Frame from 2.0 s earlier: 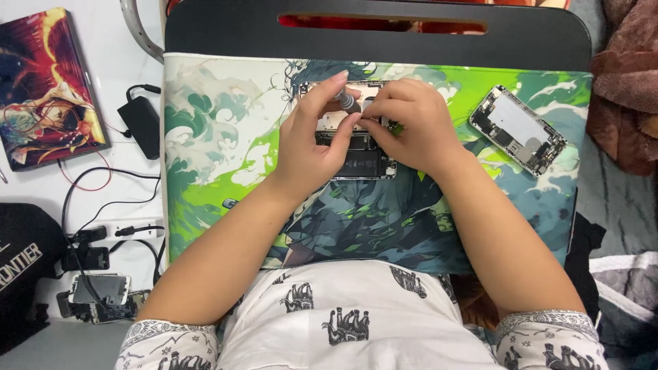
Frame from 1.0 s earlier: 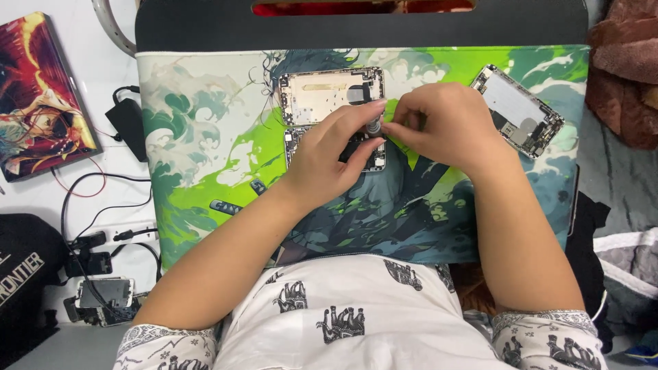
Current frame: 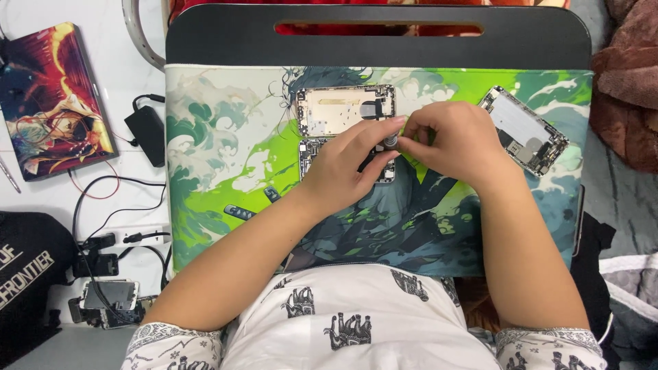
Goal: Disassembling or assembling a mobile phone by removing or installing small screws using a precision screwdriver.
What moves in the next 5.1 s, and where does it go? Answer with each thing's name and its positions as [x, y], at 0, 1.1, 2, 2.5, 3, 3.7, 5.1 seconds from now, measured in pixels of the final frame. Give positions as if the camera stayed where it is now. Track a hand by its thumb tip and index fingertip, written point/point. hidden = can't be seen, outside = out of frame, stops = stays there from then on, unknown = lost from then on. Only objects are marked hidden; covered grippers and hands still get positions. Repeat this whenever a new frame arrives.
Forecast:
silver precision screwdriver: [390, 141] [380, 134] [387, 143] [387, 140] [389, 139] hidden [327, 85]
left hand: [395, 149]/[405, 114] [382, 148]/[378, 111] [394, 152]/[402, 119] [393, 150]/[400, 116] [392, 149]/[402, 114] [418, 153]/[436, 152] [336, 97]/[321, 55]
right hand: [405, 143]/[411, 143] [394, 152]/[388, 148] [405, 137]/[408, 135] [399, 139]/[408, 137] [401, 138]/[407, 136] [416, 141]/[421, 141] [395, 122]/[395, 125]

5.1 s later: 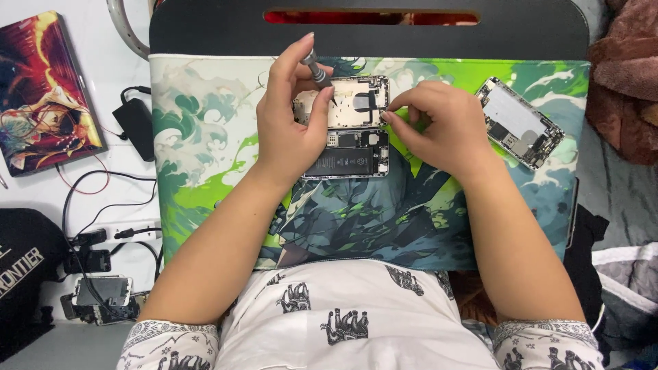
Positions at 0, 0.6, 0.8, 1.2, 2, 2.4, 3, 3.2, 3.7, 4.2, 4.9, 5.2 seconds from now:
silver precision screwdriver: [319, 75] [327, 79] [344, 94] [351, 104] [355, 112] [383, 137] [389, 146] hidden hidden hidden [335, 89] [315, 69]
left hand: [328, 88]/[311, 44] [335, 96]/[323, 50] [353, 109]/[341, 67] [361, 119]/[345, 76] [365, 124]/[349, 84] [389, 148]/[394, 112] [396, 152]/[412, 122] [417, 164]/[413, 165] [405, 156]/[412, 169] [403, 164]/[404, 176] [346, 103]/[325, 60] [324, 80]/[297, 37]
right hand: [390, 114]/[390, 118] [376, 120]/[380, 120] [365, 125]/[369, 117] [373, 124]/[368, 121] [389, 119]/[383, 111] [397, 132]/[404, 130] [399, 132]/[406, 130] [395, 132]/[408, 131] [394, 128]/[420, 138] [385, 130]/[403, 134] [387, 133]/[403, 135] [387, 114]/[390, 119]

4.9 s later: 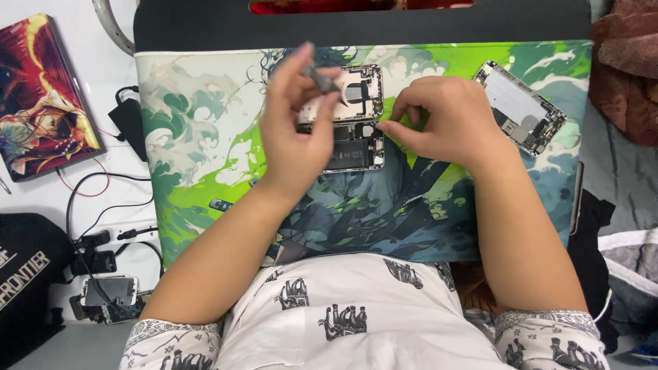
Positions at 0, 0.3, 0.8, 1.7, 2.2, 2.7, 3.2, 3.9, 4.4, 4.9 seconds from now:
silver precision screwdriver: [323, 81] [301, 61] [297, 65] [325, 87] [346, 108] [348, 110] [356, 116] hidden hidden [363, 119]
left hand: [336, 95]/[309, 51] [312, 72]/[279, 29] [309, 77]/[285, 35] [339, 99]/[313, 55] [356, 118]/[344, 81] [357, 120]/[354, 82] [364, 126]/[367, 88] [368, 135]/[377, 144] [371, 137]/[385, 146] [362, 131]/[375, 103]
right hand: [381, 125]/[398, 125] [380, 105]/[383, 110] [379, 107]/[380, 109] [360, 122]/[364, 114] [368, 124]/[365, 121] [379, 122]/[379, 118] [387, 131]/[395, 127] [387, 131]/[400, 132] [394, 127]/[405, 133] [381, 133]/[397, 130]

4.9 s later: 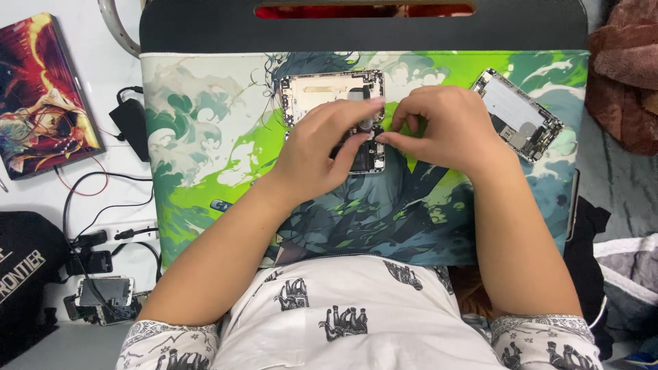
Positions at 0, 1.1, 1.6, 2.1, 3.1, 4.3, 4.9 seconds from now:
silver precision screwdriver: [366, 122] [343, 100] [348, 107] [348, 110] [376, 138] [364, 127] [357, 122]
left hand: [365, 134]/[378, 106] [351, 114]/[334, 72] [357, 117]/[347, 83] [357, 120]/[348, 84] [384, 146]/[392, 113] [372, 139]/[366, 101] [366, 136]/[353, 97]
right hand: [382, 136]/[398, 134] [369, 119]/[363, 116] [371, 120]/[364, 116] [366, 125]/[361, 115] [394, 137]/[403, 131] [394, 139]/[384, 130] [379, 139]/[373, 138]

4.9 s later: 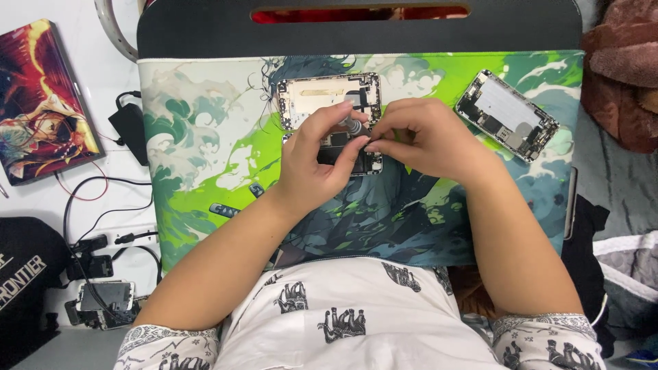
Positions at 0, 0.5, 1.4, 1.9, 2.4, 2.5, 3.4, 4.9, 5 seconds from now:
silver precision screwdriver: [353, 125] [353, 127] [370, 140] [374, 148] [350, 124] [345, 119] [301, 73] [350, 118] [346, 119]
left hand: [361, 139]/[347, 101] [362, 138]/[351, 102] [375, 150]/[382, 118] [381, 153]/[395, 124] [381, 173]/[399, 183] [403, 188]/[398, 189] [308, 86]/[284, 44] [357, 127]/[353, 97] [357, 129]/[347, 98]
right hand: [375, 141]/[369, 140] [379, 147]/[370, 130] [389, 140]/[395, 136] [390, 141]/[397, 136] [391, 136]/[400, 139] [384, 141]/[406, 142] [379, 143]/[397, 140] [369, 127]/[362, 122] [366, 131]/[361, 117]

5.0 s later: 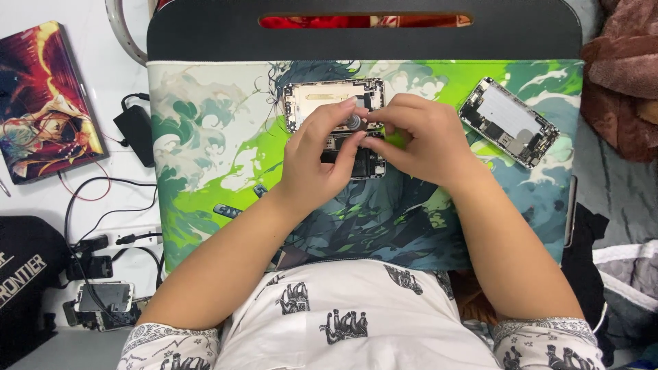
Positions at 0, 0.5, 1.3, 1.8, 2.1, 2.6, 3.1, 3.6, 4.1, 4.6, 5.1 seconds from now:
silver precision screwdriver: [353, 121] [372, 146] [379, 155] hidden hidden hidden [316, 89] [325, 83] [347, 110] [357, 117] [342, 112]
left hand: [362, 132]/[354, 101] [378, 157]/[380, 123] [386, 161]/[401, 129] [404, 184]/[408, 189] [406, 185]/[400, 191] [402, 191]/[411, 193] [326, 104]/[304, 64] [334, 100]/[318, 59] [357, 124]/[344, 87] [362, 127]/[363, 94] [350, 124]/[340, 85]
right hand: [370, 134]/[366, 121] [392, 138]/[402, 134] [394, 142]/[401, 135] [390, 139]/[404, 136] [393, 140]/[402, 135] [392, 139]/[403, 138] [383, 141]/[404, 138] [369, 125]/[376, 122] [373, 125]/[367, 121] [373, 130]/[367, 125] [379, 123]/[374, 112]

